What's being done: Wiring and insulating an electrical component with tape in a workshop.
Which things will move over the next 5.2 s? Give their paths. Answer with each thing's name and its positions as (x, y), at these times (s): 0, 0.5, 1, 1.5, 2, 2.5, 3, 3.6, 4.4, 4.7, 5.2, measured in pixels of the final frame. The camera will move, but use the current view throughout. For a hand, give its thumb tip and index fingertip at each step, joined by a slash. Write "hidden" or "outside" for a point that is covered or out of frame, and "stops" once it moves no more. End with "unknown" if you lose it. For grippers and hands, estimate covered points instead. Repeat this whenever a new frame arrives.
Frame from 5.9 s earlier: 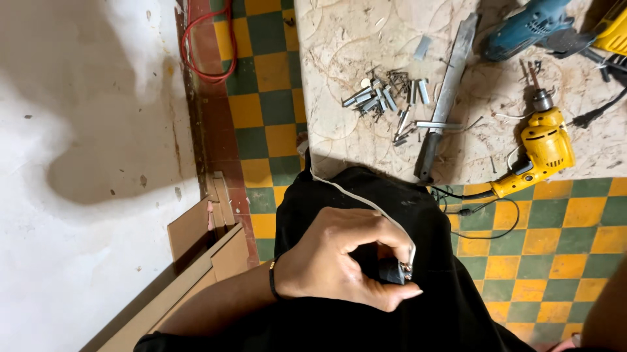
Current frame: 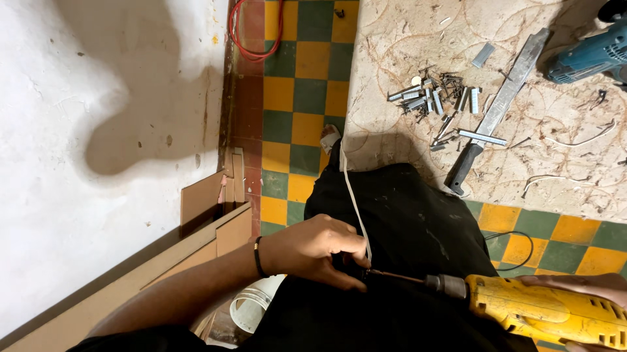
black socket with white cord: (355, 267) (360, 263) (361, 258) (353, 252) (353, 252) (364, 246) (366, 243) (365, 250) (365, 286) (339, 288) outside
yellow electric drill: hidden hidden (534, 323) (528, 315) (524, 322) (522, 325) (519, 316) (534, 316) (565, 200) (560, 196) (589, 265)
left hand: (358, 290)/(352, 269) (362, 285)/(362, 262) (363, 275)/(365, 255) (356, 268)/(356, 251) (351, 265)/(354, 248) (358, 258)/(363, 243) (358, 255)/(363, 242) (358, 262)/(363, 247) (383, 305)/(383, 290) (331, 305)/(371, 285) outside

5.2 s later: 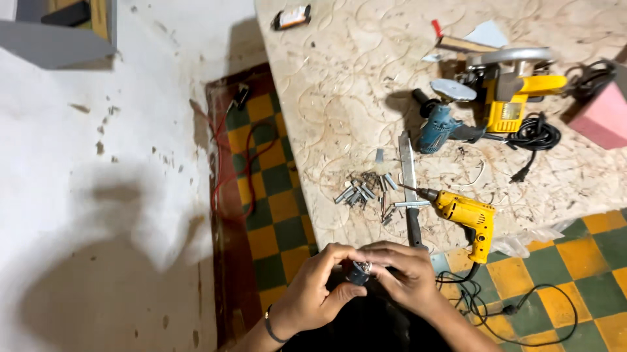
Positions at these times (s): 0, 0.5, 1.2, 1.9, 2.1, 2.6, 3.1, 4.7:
black socket with white cord: (359, 273) (244, 278) (197, 336) (248, 314) (245, 302) (221, 229) (217, 174) hidden
black smartphone: (66, 15) (66, 15) (66, 15) (66, 15) (66, 15) (66, 15) (66, 15) (145, 9)
left hand: (366, 288)/(361, 257) (260, 258)/(269, 272) (244, 336)/(240, 330) (270, 322)/(277, 295) (265, 309)/(276, 286) (242, 307)/(243, 318) (217, 292)/(215, 296) (152, 33)/(156, 2)
right hand: (367, 272)/(361, 255) (288, 285)/(298, 293) (254, 337)/(259, 331) (273, 323)/(278, 328) (270, 317)/(267, 311) (254, 260)/(264, 236) (285, 198)/(297, 176) (387, 143)/(393, 145)

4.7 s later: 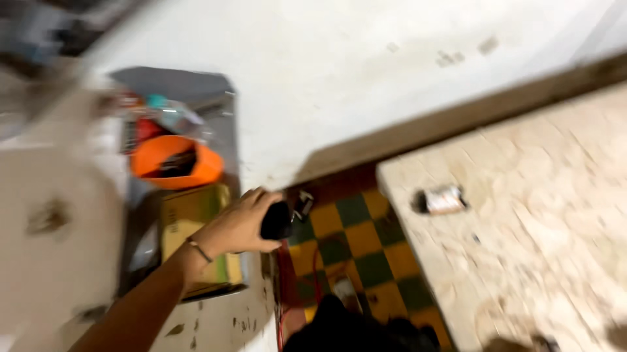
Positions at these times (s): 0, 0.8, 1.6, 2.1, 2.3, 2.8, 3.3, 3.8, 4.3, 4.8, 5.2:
black socket with white cord: hidden (523, 316) (552, 315) hidden hidden hidden hidden (516, 329) stops
black smartphone: (277, 221) (480, 244) (467, 237) stops
tan and green cardboard box: (199, 241) (199, 241) (199, 241) (199, 241) (225, 220) (190, 249) (256, 269) (401, 207) (524, 287) (585, 285) (531, 274)
left hand: (279, 245)/(284, 198) (444, 258)/(468, 255) unknown
right hand: (544, 331)/(549, 331) (503, 327)/(520, 325) (518, 338)/(549, 344) (526, 344)/outside unknown

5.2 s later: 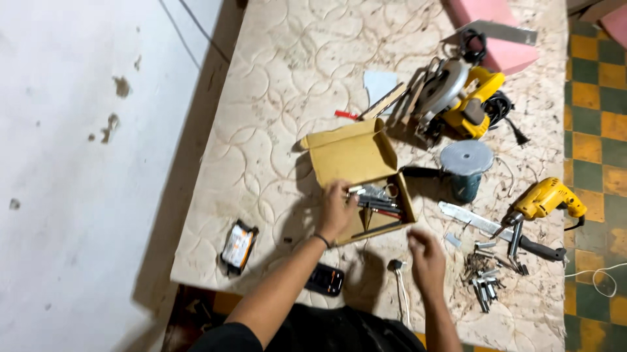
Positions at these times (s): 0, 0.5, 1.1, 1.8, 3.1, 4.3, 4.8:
black socket with white cord: (395, 265) (395, 265) (395, 265) (395, 265) (395, 265) (395, 265) (387, 298)
roll of black electrical tape: hidden hidden (389, 274) (396, 317) (394, 307) (411, 339) (435, 310)
left hand: (355, 196)/(351, 186) (382, 201)/(379, 201) (375, 268)/(386, 263) (384, 323)/(389, 318) (385, 335)/(389, 297) (391, 329)/(387, 327) (394, 308)/(387, 294)
right hand: (411, 241)/(409, 233) (396, 260)/(395, 252) (387, 294)/(399, 263) (386, 334)/(406, 316) (391, 322)/(408, 321) (397, 337)/(396, 332) (435, 312)/(431, 309)

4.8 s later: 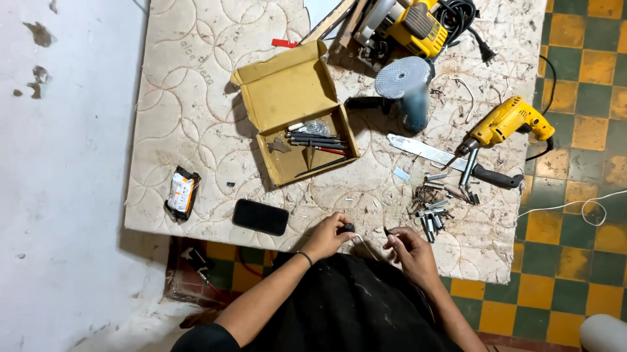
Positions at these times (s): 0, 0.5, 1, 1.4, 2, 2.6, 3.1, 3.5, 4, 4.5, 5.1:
black socket with white cord: (348, 228) (352, 208) (316, 226) (310, 205) (404, 249) (468, 261) (472, 266) (456, 242) (469, 250) (471, 248) (477, 256)
roll of black electrical tape: (391, 236) (375, 215) (342, 229) (361, 235) (442, 285) (496, 265) (497, 274) (517, 263) (506, 266) (517, 265) (502, 249)
left hand: (355, 237)/(349, 225) (359, 212)/(350, 201) (310, 242)/(324, 222) (300, 213)/(312, 212) (405, 271)/(410, 242) (476, 286)/(475, 252) (484, 294)/(482, 257) (466, 270)/(465, 234) (478, 274)/(477, 242) (483, 274)/(477, 240) (489, 274)/(483, 242)
right hand: (390, 238)/(388, 235) (364, 227)/(375, 210) (322, 244)/(343, 226) (364, 248)/(364, 235) (423, 279)/(424, 271) (491, 278)/(482, 274) (480, 276)/(481, 266) (507, 271)/(503, 263) (486, 273)/(492, 264) (497, 273)/(501, 271) (492, 260)/(484, 258)

